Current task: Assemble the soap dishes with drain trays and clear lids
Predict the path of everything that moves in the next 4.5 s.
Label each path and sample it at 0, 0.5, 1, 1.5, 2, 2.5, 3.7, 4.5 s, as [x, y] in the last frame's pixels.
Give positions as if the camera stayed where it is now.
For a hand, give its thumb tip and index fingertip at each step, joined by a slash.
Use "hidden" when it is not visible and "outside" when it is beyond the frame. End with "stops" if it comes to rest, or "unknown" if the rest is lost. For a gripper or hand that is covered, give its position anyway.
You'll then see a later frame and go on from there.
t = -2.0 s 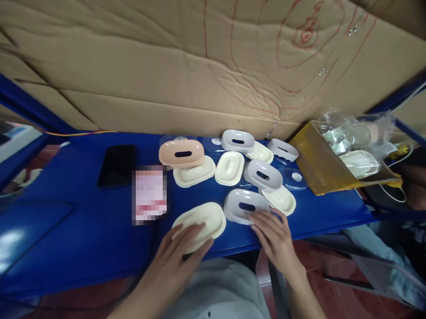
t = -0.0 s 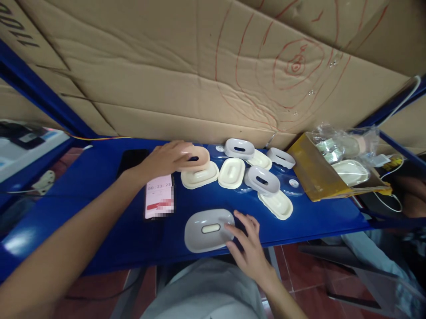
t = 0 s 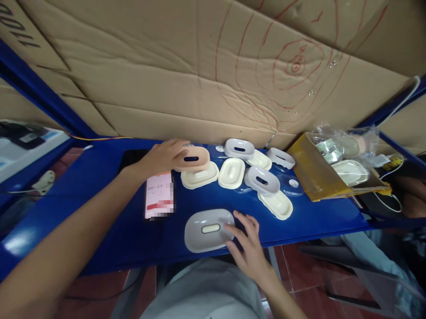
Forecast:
gray soap dish: [210, 230] [210, 230] [210, 230] [210, 230] [210, 230] [210, 232] [213, 230] [170, 151]
clear lid with sticker: hidden [174, 142] [180, 145] [187, 147] [199, 149] [212, 227] [215, 224] [172, 145]
peach soap dish: [192, 158] [183, 157] [198, 156] [215, 169] stops
left hand: [184, 149]/[188, 142] [183, 143]/[183, 143] [206, 141]/[200, 145] [197, 150]/[198, 146] [199, 159]/[198, 143] [202, 252]/[207, 216] [205, 241]/[210, 215] [175, 151]/[164, 138]
right hand: [231, 240]/[224, 228] [232, 238]/[223, 231] [231, 239]/[223, 231] [231, 239]/[223, 233] [230, 239]/[223, 231] [224, 246]/[226, 219] [227, 245]/[227, 218] [250, 222]/[244, 211]

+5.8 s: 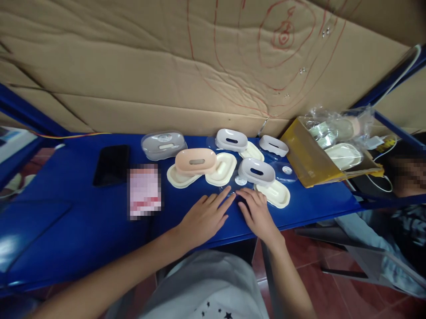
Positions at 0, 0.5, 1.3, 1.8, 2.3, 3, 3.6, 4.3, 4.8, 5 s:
cream drain tray: [222, 169] [222, 169] [216, 188] [212, 199] [214, 193] [213, 202] [213, 203] [208, 226] [207, 224] [207, 223]
gray soap dish: [257, 172] [257, 172] [257, 172] [257, 172] [257, 172] [257, 172] [257, 172] [256, 176] [211, 218] [210, 223]
clear lid with sticker: [236, 184] [218, 204] [198, 233] [202, 206] [213, 196] [214, 201] [213, 202] [220, 188] stops
left hand: [225, 212]/[234, 195] [212, 240]/[218, 219] [190, 257]/[192, 227] [199, 227]/[194, 201] [206, 213]/[206, 192] [206, 220]/[209, 197] [204, 221]/[201, 198] [192, 249]/[199, 240] [193, 243]/[198, 221] [195, 245]/[200, 221]
right hand: [240, 204]/[235, 192] [240, 206]/[232, 195] [234, 215]/[218, 201] [238, 215]/[226, 202] [230, 206]/[224, 188] [226, 216]/[225, 196] [226, 217]/[220, 200] [252, 191]/[248, 177] [223, 245]/[202, 236] [222, 246]/[202, 239]

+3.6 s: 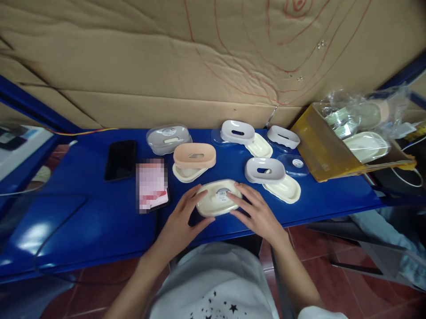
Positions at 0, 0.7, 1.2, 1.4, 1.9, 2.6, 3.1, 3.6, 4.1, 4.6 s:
peach soap dish: [195, 155] [195, 155] [195, 155] [195, 155] [195, 155] [195, 155] [195, 155] [195, 155] [196, 158] [213, 222]
cream drain tray: [218, 198] [214, 222] [214, 220] [214, 219] [213, 217] hidden hidden hidden hidden hidden
gray soap dish: [265, 170] [264, 170] [216, 214] [215, 219] [211, 219] [207, 214] [207, 216] [216, 206] [242, 175] [235, 171]
clear lid with sticker: [220, 196] [226, 182] [226, 182] [226, 182] [225, 181] [213, 209] [211, 212] [220, 202] [243, 172] [236, 169]
left hand: [210, 215]/[207, 192] [199, 241]/[206, 234] [201, 236]/[204, 215] [202, 238]/[206, 215] [202, 237]/[205, 216] [201, 230]/[191, 199] [202, 230]/[200, 204] [201, 226]/[201, 199] [189, 169]/[193, 166] [201, 241]/[210, 235]
right hand: [233, 212]/[226, 195] [260, 185]/[255, 171] [230, 238]/[208, 230] [229, 239]/[208, 233] [235, 212]/[224, 200] [235, 227]/[226, 207] [225, 235]/[220, 212] [233, 219]/[230, 202] [247, 193]/[246, 174] [272, 196]/[277, 178]

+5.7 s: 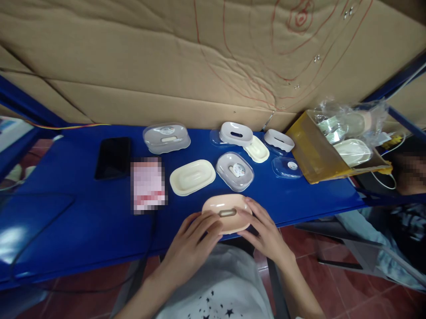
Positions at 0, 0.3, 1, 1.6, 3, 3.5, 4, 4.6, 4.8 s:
peach soap dish: [227, 214] [229, 214] [235, 210] [258, 200] [258, 180] [258, 180] [258, 180] [258, 180] [263, 175]
cream drain tray: [192, 177] [192, 177] [202, 188] [202, 199] [218, 219] [216, 217] [218, 216] [204, 227] [202, 228]
cream drain tray: [227, 213] [228, 214] [232, 209] [257, 200] hidden hidden hidden hidden hidden
clear lid with sticker: [288, 167] [288, 167] [288, 167] [288, 167] [231, 221] [222, 214] [227, 195] [233, 191] [233, 191]
left hand: [216, 232]/[224, 228] [218, 235]/[227, 229] [198, 203]/[201, 200] [197, 219]/[204, 212] [206, 233]/[208, 206] [206, 233]/[210, 207] [207, 231]/[209, 210] [187, 251]/[191, 244] [184, 251]/[189, 244]
right hand: [241, 231]/[238, 210] [242, 230]/[238, 215] [247, 225]/[244, 211] [267, 217]/[268, 204] [239, 240]/[233, 225] [230, 233]/[220, 221] [239, 214]/[232, 198] [281, 155]/[275, 149] [271, 170]/[267, 160]

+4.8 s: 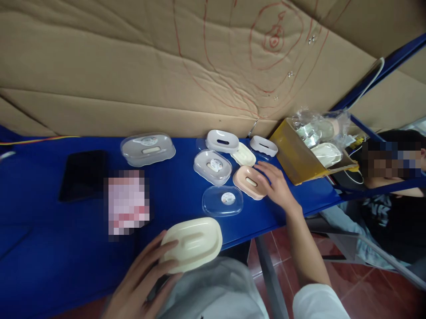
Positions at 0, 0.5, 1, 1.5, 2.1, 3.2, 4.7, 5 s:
peach soap dish: [251, 182] [259, 194] [265, 204] [252, 209] [216, 217] [217, 213] [185, 151] [185, 151]
cream drain tray: [192, 244] [263, 205] [279, 179] [271, 179] stops
gray soap dish: [212, 168] [212, 168] [212, 168] [212, 168] [212, 168] [212, 168] [208, 187] [192, 179]
clear lid with sticker: [214, 165] [214, 165] [214, 165] [214, 165] [214, 165] [214, 165] [209, 183] [193, 175]
clear lid with sticker: [223, 201] [223, 201] [219, 211] [214, 226] [218, 210] [218, 210] [186, 147] [186, 147]
gray soap dish: [222, 141] [222, 141] [222, 141] [222, 141] [222, 141] [222, 141] [223, 143] [230, 151]
left hand: [173, 273]/[178, 264] [253, 222]/[254, 222] [219, 231]/[224, 220] [202, 243]/[206, 217] [211, 230]/[212, 207] [206, 231]/[219, 213] [195, 199]/[203, 188] [181, 189]/[186, 179]
right hand: [258, 176]/[254, 166] [270, 228]/[274, 201] [284, 190]/[281, 184] [261, 222]/[259, 205] [232, 227]/[228, 203] [234, 228]/[230, 212] [230, 158]/[227, 147] [233, 164]/[229, 157]

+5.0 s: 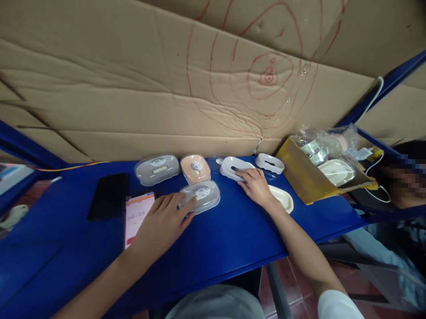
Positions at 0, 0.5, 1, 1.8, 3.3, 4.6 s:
gray soap dish: [236, 169] [233, 190] [232, 189] [232, 189] [212, 220] [214, 225]
cream drain tray: [250, 174] [250, 174] [249, 171] [212, 222] [215, 221] [215, 224]
clear lid with sticker: [218, 163] [218, 163] [218, 163] [218, 163] [218, 163] [228, 178]
left hand: [189, 208]/[194, 199] [177, 211]/[190, 199] [174, 214]/[189, 196] [196, 247]/[204, 244] [198, 240]/[207, 236] [206, 245]/[209, 238]
right hand: [239, 182]/[235, 175] [236, 207]/[234, 201] [248, 178]/[247, 179] [228, 215]/[227, 206] [220, 234]/[223, 238] [227, 186]/[228, 168]

